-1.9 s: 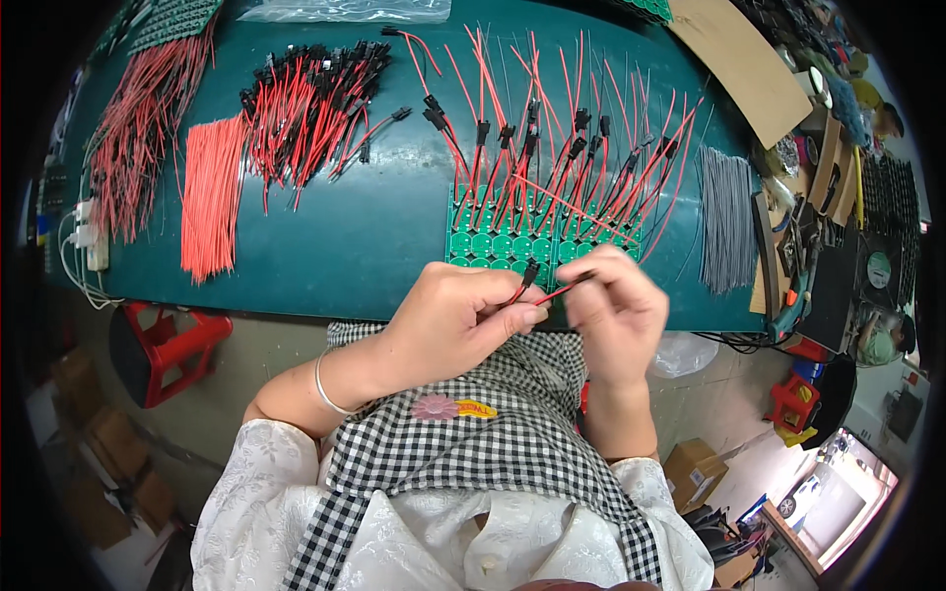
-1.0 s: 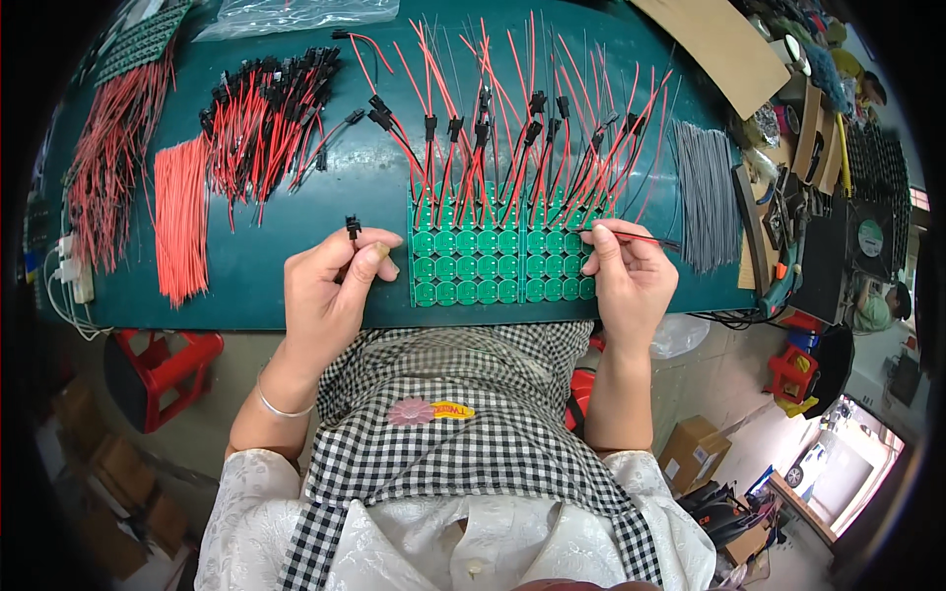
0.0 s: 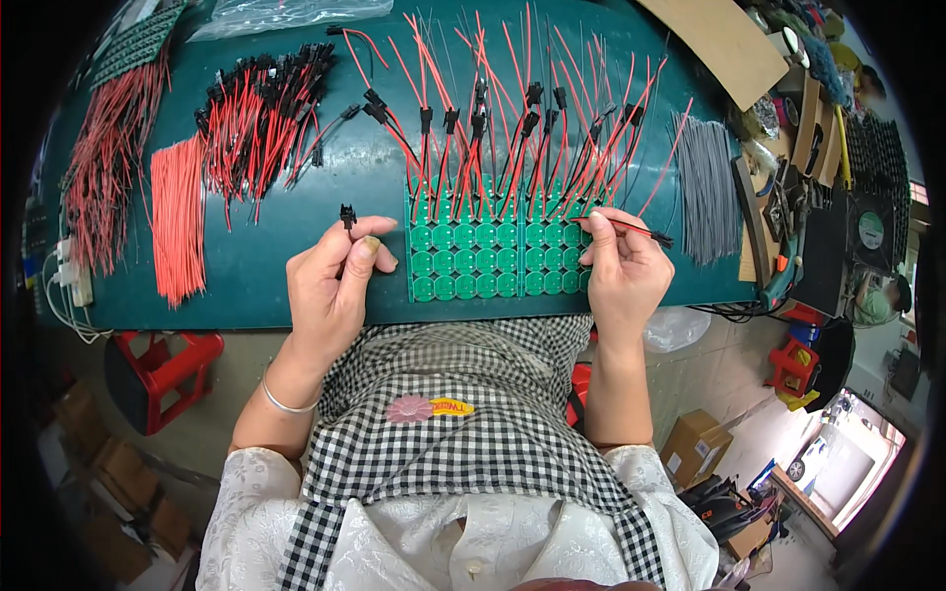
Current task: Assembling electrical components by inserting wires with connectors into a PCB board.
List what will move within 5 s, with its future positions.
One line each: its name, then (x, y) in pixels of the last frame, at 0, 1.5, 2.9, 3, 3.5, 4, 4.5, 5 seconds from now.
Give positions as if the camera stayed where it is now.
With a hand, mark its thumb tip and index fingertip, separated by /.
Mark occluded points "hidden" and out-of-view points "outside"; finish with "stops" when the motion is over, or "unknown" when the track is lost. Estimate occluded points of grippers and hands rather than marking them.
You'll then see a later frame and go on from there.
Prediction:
red and black wire with black connector: (624, 226) (600, 163) (600, 163) (600, 163) (600, 163) (600, 163) hidden hidden
red and black wire with black connector: hidden (569, 326) (630, 229) (630, 231) (615, 166) stops
red and black wire with black connector: hidden hidden (306, 136) (293, 152) (429, 255) (571, 314) (646, 230) (648, 232)
right hand: (595, 213)/(592, 213) (533, 344)/(534, 336) (603, 222)/(604, 227) (603, 222)/(605, 226) (588, 205)/(607, 212) (557, 316)/(557, 308) (624, 222)/(622, 222) (625, 222)/(622, 222)

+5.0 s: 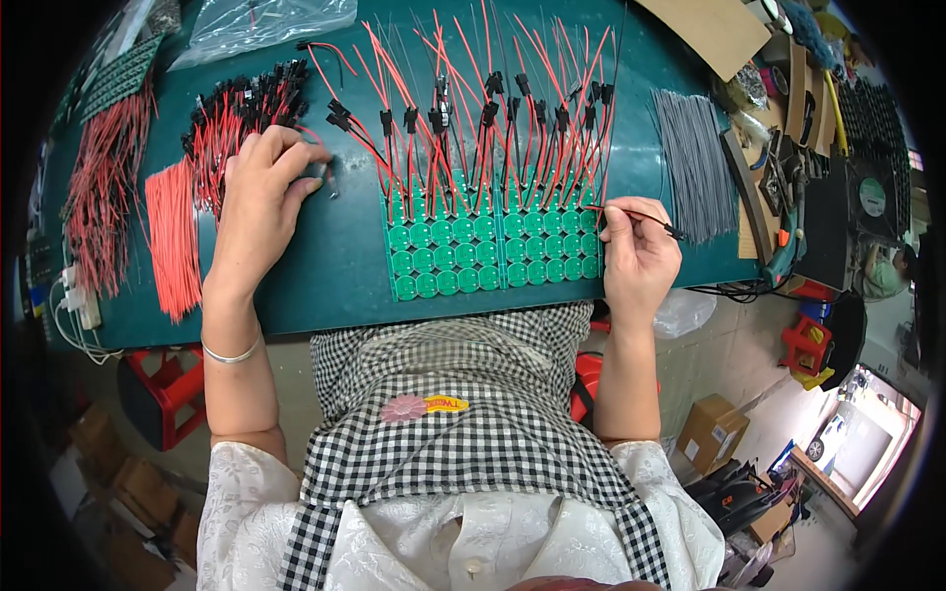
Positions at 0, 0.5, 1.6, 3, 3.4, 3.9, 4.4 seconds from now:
small bunch of red wires: hidden hidden hidden (159, 237) (153, 241) (144, 232) (275, 215)
left hand: (313, 181)/(313, 166) (282, 158)/(275, 158) (145, 251)/(133, 254) (158, 249)/(153, 252) (154, 249)/(150, 251) (171, 243)/(177, 229) (334, 242)/(342, 238)
right hand: (611, 206)/(608, 206) (604, 206)/(605, 206) (650, 179)/(656, 178) (713, 200)/(721, 193) (716, 204)/(721, 193) (713, 222)/(709, 216) (659, 225)/(658, 218)

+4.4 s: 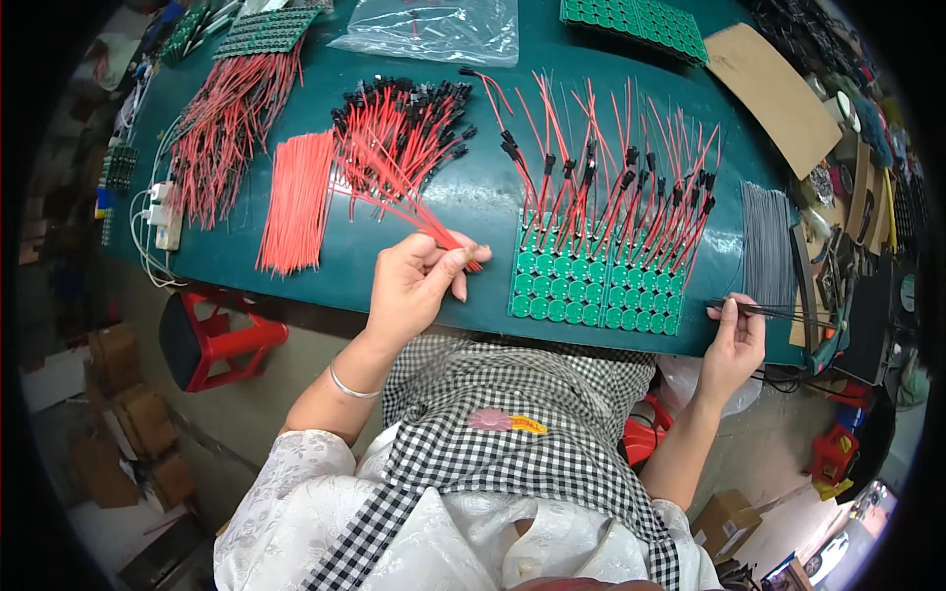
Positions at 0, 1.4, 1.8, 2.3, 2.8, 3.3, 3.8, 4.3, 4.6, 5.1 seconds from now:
small bunch of red wires: (417, 211) (489, 239) (506, 211) (485, 241) (505, 225) (505, 226) (495, 234) stops
small bunch of dark gray wires: (769, 312) (626, 239) (594, 221) (553, 199) (642, 237) (644, 239) (584, 203) (673, 248) (710, 275) (718, 285)
left hand: (465, 251)/(472, 250) (529, 272)/(529, 262) (528, 266)/(523, 256) (511, 273)/(513, 263) (542, 267)/(540, 260) (543, 269)/(540, 261) (540, 270)/(538, 259) stops
right hand: (730, 300)/(730, 294) (562, 267)/(564, 259) unknown

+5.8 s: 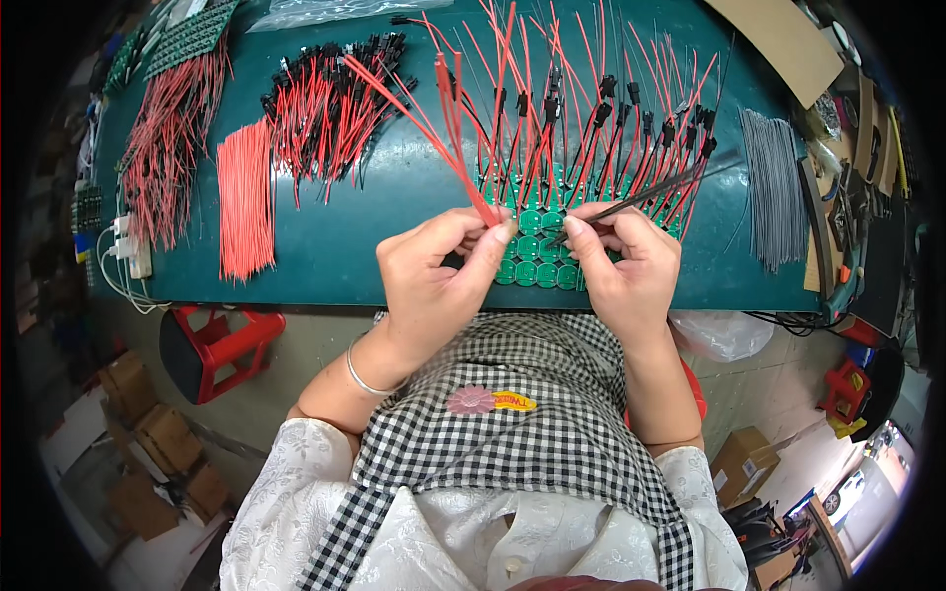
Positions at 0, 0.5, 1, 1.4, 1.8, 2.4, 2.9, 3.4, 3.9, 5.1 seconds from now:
small bunch of red wires: (463, 174) (482, 178) (481, 196) (495, 187) (478, 188) (505, 178) (508, 178) (507, 194) (530, 231) (544, 190)
small bunch of dark gray wires: (639, 197) (643, 195) (605, 185) (634, 199) (679, 197) (665, 195) (605, 188) (666, 219) (689, 222) (678, 216)
left hand: (508, 229)/(504, 212) (524, 225)/(519, 216) (524, 227)/(520, 217) (528, 224)/(526, 213) (526, 226)/(523, 212) (527, 224)/(522, 204) (546, 231)/(541, 221) (550, 228)/(545, 219) (550, 230)/(550, 217) (561, 231)/(561, 221)
right hand: (572, 221)/(580, 224) (570, 222)/(577, 222) (558, 217)/(563, 209) (586, 226)/(590, 215) (594, 229)/(596, 218) (592, 218)/(596, 217) (574, 223)/(578, 207) (600, 239)/(602, 230) (606, 235)/(609, 224) (602, 227)/(605, 218)

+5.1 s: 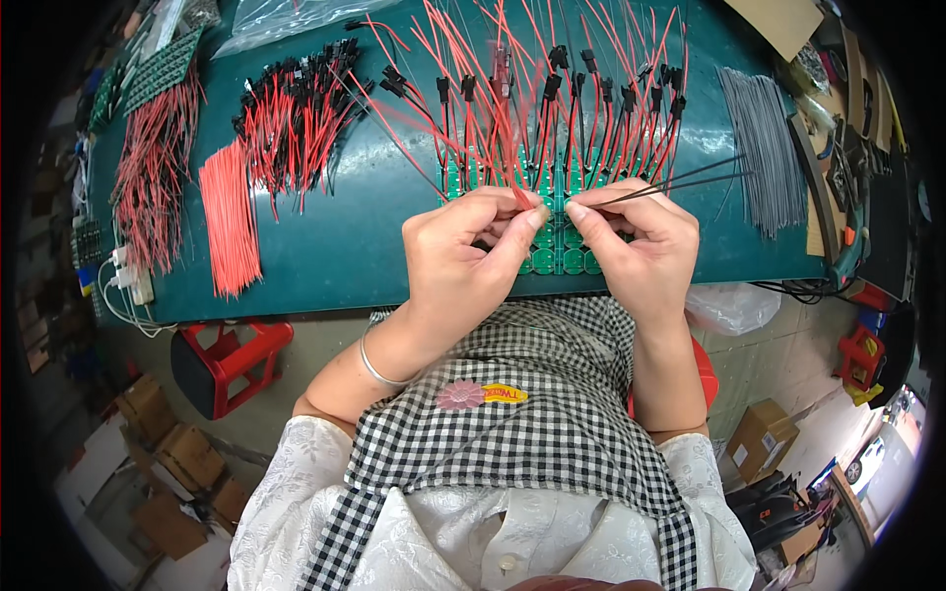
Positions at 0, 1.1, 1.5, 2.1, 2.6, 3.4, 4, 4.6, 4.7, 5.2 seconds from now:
small bunch of red wires: (511, 174) (548, 195) (539, 145) (529, 290) (559, 160) (579, 154) (567, 172) (571, 181) (572, 182) (605, 178)
small bunch of dark gray wires: (658, 186) (609, 190) (684, 156) (602, 153) hidden hidden hidden hidden hidden hidden
small bunch of dark gray wires: hidden hidden hidden hidden hidden (756, 195) (715, 161) (699, 169) (701, 170) (683, 151)
left hand: (534, 214)/(532, 204) (543, 213)/(537, 197) (533, 209)/(540, 162) (554, 228)/(554, 213) (574, 208)/(570, 201) (571, 209)/(571, 188) (581, 215)/(581, 204) (590, 211)/(592, 196) stops
right hand: (577, 206)/(579, 196) (595, 209)/(598, 199) (610, 194)/(617, 196) (590, 188)/(602, 187) (771, 189)/(783, 181) (749, 188)/(747, 184) (645, 195)/(646, 196) (626, 206)/(634, 208) (622, 208)/(632, 209) (633, 206)/(644, 179)

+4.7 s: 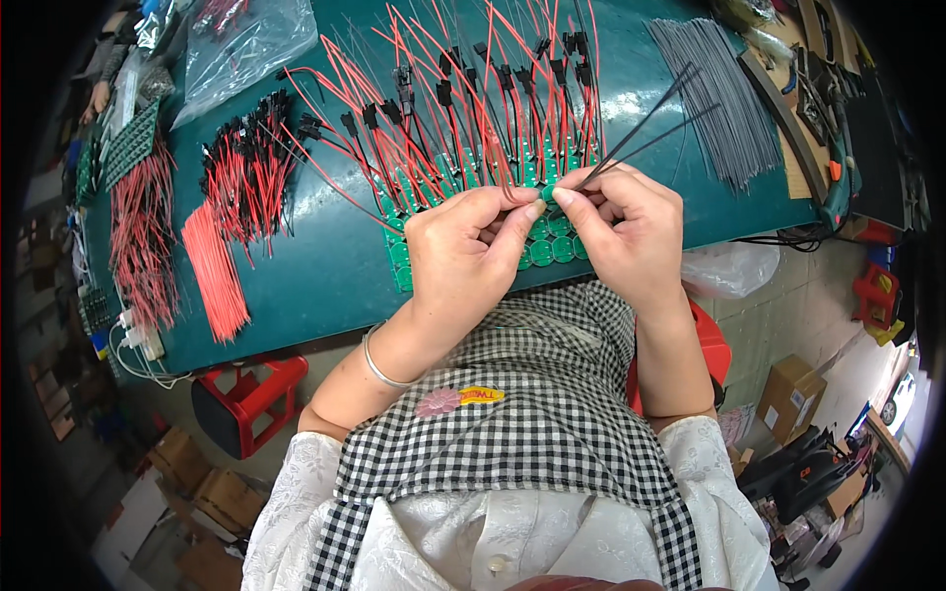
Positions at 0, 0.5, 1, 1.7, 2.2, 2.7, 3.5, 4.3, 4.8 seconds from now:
small bunch of red wires: (506, 177) (540, 166) (530, 155) (546, 154) (551, 153) (556, 151) hidden hidden hidden
small bunch of dark gray wires: (639, 133) (615, 118) (678, 152) (655, 152) (618, 120) (623, 115) (661, 107) (615, 129) (582, 126)
thin red wire: hidden hidden hidden hidden hidden hidden hidden (203, 285) (377, 291)
left hand: (532, 204)/(528, 195) (533, 205)/(533, 189) (529, 198)/(529, 168) (545, 197)/(541, 158) (547, 196)/(544, 159) (547, 196)/(546, 161) (204, 240)/(189, 242) (196, 280)/(196, 291) (336, 254)/(333, 238)
right hand: (562, 192)/(573, 191) (574, 188)/(578, 158) (585, 190)/(589, 179) (581, 187)/(588, 180) (579, 190)/(577, 166) (585, 195)/(579, 169) (598, 176)/(609, 180) (582, 176)/(598, 182) (571, 181)/(583, 177)

